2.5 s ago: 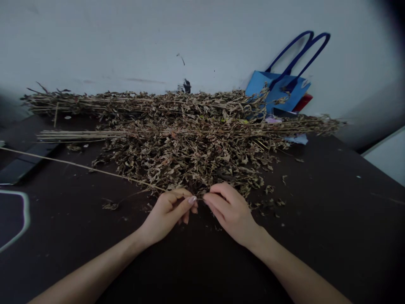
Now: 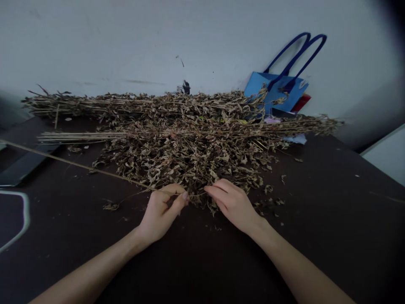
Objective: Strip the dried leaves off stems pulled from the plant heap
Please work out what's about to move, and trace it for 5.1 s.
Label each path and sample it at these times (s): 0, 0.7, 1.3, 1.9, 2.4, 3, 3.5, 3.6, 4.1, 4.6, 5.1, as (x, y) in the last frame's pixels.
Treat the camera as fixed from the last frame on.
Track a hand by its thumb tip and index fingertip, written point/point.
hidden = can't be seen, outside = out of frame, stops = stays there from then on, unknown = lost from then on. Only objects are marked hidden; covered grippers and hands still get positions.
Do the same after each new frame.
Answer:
thin bare dried stem: (101, 171) (101, 167) (110, 158) (109, 157) (109, 156) (109, 157) (110, 158) (110, 158) (112, 159) (97, 166) (100, 187)
left hand: (187, 193)/(186, 211) (191, 195)/(192, 193) (187, 188)/(192, 191) (184, 188)/(187, 193) (183, 187)/(184, 192) (184, 188)/(185, 193) (185, 189)/(186, 193) (185, 189)/(188, 194) (187, 192)/(190, 196) (191, 210)/(197, 212) (195, 220)/(198, 225)
right hand: (213, 193)/(204, 192) (213, 194)/(203, 193) (212, 195)/(203, 186) (208, 200)/(203, 200) (209, 198)/(203, 199) (213, 197)/(202, 197) (212, 197)/(201, 197) (213, 197)/(201, 198) (213, 197)/(201, 192) (203, 214)/(194, 204) (199, 222)/(189, 208)

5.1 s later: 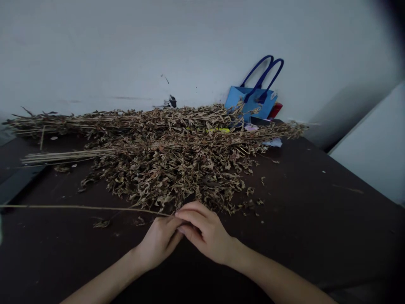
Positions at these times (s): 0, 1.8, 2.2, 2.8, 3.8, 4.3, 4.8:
left hand: (183, 228)/(186, 232) (185, 224)/(192, 220) (182, 219)/(191, 214) (160, 191)/(167, 183) (150, 145)/(151, 147) (144, 142)/(146, 141) (144, 146)/(146, 144)

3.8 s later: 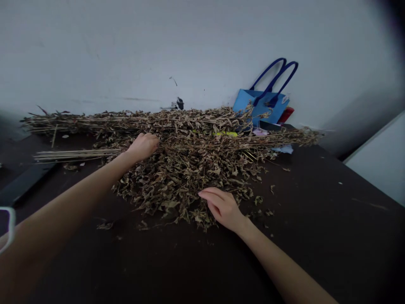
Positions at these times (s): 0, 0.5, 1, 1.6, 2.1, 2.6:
left hand: (157, 147)/(157, 148) (150, 144)/(153, 142) (150, 147)/(153, 145) (141, 160)/(144, 156) (141, 156)/(145, 154) (147, 159)/(153, 150)
right hand: (210, 200)/(198, 195) (211, 197)/(200, 193) (206, 150)/(202, 150) (200, 149)/(201, 143) (208, 145)/(209, 143) (211, 144)/(208, 144)

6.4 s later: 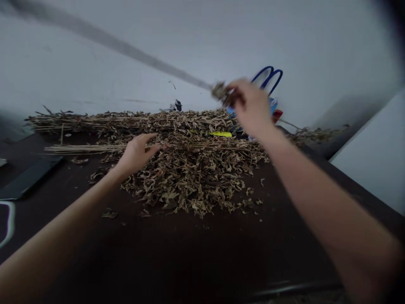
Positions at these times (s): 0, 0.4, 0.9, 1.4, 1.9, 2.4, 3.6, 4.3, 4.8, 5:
long dried stem with leaf clusters: hidden (192, 160) (199, 166) (198, 168) (196, 171) (181, 167) (207, 181) (214, 172) (207, 171) (207, 173)
left hand: (158, 147)/(158, 135) (162, 154)/(165, 152) (157, 164)/(161, 160) (155, 167)/(162, 163) (150, 166)/(157, 162) (131, 159)/(135, 156) (154, 170)/(159, 167) (178, 182)/(180, 176) (159, 169)/(164, 166) (159, 169)/(164, 167)

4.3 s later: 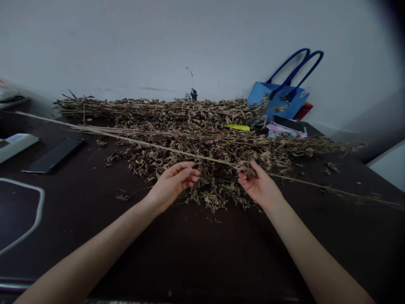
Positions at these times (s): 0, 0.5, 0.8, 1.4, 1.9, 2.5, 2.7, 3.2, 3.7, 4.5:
long dried stem with leaf clusters: (231, 165) (225, 161) (225, 164) (221, 172) (227, 163) (234, 165) (226, 166) (226, 165) (229, 166) (224, 172)
left hand: (193, 170)/(195, 165) (174, 155)/(179, 153) (173, 156)/(179, 153) (185, 162)/(190, 164) (189, 167)/(189, 162) (159, 146)/(163, 146) (160, 153)/(162, 153) (167, 160)/(169, 159) (167, 165)/(174, 161) (171, 170)/(179, 166)
right hand: (250, 160)/(246, 164) (255, 164)/(238, 157) (255, 178)/(228, 161) (237, 174)/(228, 167) (249, 165)/(244, 164) (251, 166)/(249, 166) (249, 167)/(246, 167) (247, 167)/(246, 167) (247, 167)/(245, 167) (241, 172)/(238, 172)

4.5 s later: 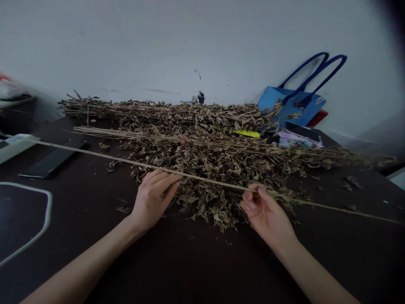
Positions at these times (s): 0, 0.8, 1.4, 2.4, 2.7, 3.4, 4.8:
long dried stem with leaf clusters: (237, 187) (235, 185) (221, 192) (214, 174) (211, 179) (209, 185) (209, 189)
left hand: (178, 184)/(187, 179) (185, 187)/(189, 179) (191, 191)/(196, 188) (156, 159)/(161, 158) (171, 170)/(175, 165) (180, 178)/(175, 193) (191, 192)/(191, 177)
right hand: (258, 189)/(254, 189) (261, 188)/(257, 188) (235, 214)/(223, 200) (270, 181)/(261, 182) (257, 188)/(254, 188) (254, 191)/(251, 191) (251, 192)/(243, 192)

